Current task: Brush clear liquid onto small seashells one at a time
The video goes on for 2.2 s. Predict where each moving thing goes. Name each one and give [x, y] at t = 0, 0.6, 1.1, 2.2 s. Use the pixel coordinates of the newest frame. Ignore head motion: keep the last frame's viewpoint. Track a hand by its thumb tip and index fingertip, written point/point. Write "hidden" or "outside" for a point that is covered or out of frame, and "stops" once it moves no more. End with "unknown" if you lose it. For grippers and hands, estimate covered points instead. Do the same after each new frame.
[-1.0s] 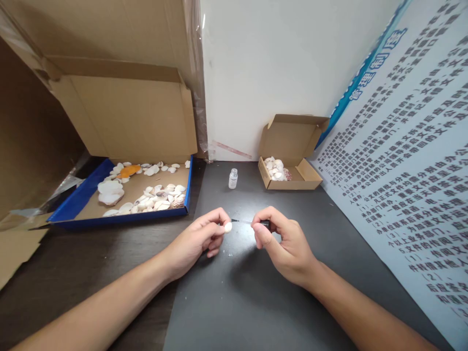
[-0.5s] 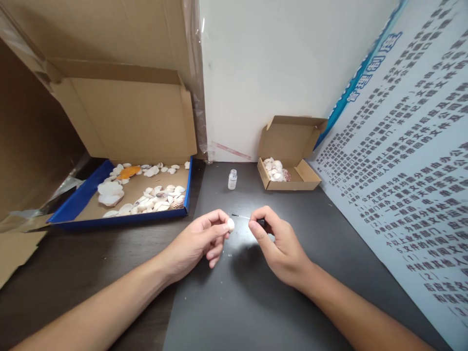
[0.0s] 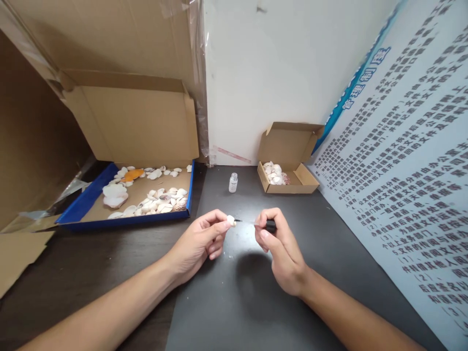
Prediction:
right hand: [261, 228]/[260, 230] [257, 227]/[257, 230] [254, 230]/[254, 237] [250, 233]/[251, 236]

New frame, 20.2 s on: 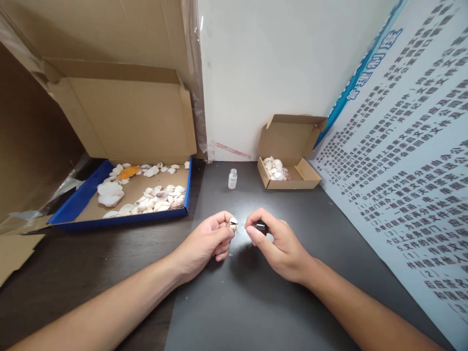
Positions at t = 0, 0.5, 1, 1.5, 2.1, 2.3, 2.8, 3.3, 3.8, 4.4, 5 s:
right hand: [247, 228]/[248, 234] [248, 228]/[248, 234] [248, 228]/[248, 234] [249, 229]/[249, 234] [248, 228]/[248, 234] [248, 227]/[249, 232] [253, 222]/[254, 228] stops

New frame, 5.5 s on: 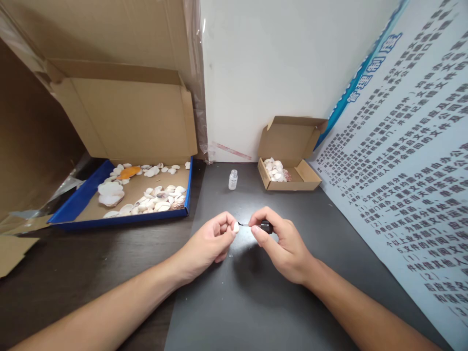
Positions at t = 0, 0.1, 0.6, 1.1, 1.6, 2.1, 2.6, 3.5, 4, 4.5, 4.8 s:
applicator brush with black cap: [258, 226] [258, 226] [258, 227] [257, 228] [257, 228] [257, 227] [258, 222] [255, 218] [251, 226] stops
left hand: [242, 229]/[233, 234] [242, 229]/[234, 234] [244, 232]/[234, 234] [244, 234]/[234, 234] [245, 236]/[234, 234] [238, 232]/[233, 231] [239, 228]/[232, 232] [232, 224]/[226, 227] [226, 231]/[225, 229] stops
right hand: [253, 229]/[252, 233] [253, 229]/[252, 232] [252, 229]/[251, 233] [252, 230]/[251, 234] [251, 230]/[250, 234] [251, 230]/[250, 234] [255, 223]/[255, 228] [248, 217]/[258, 224] [244, 224]/[252, 230] [245, 225]/[251, 230] [242, 225]/[247, 230]

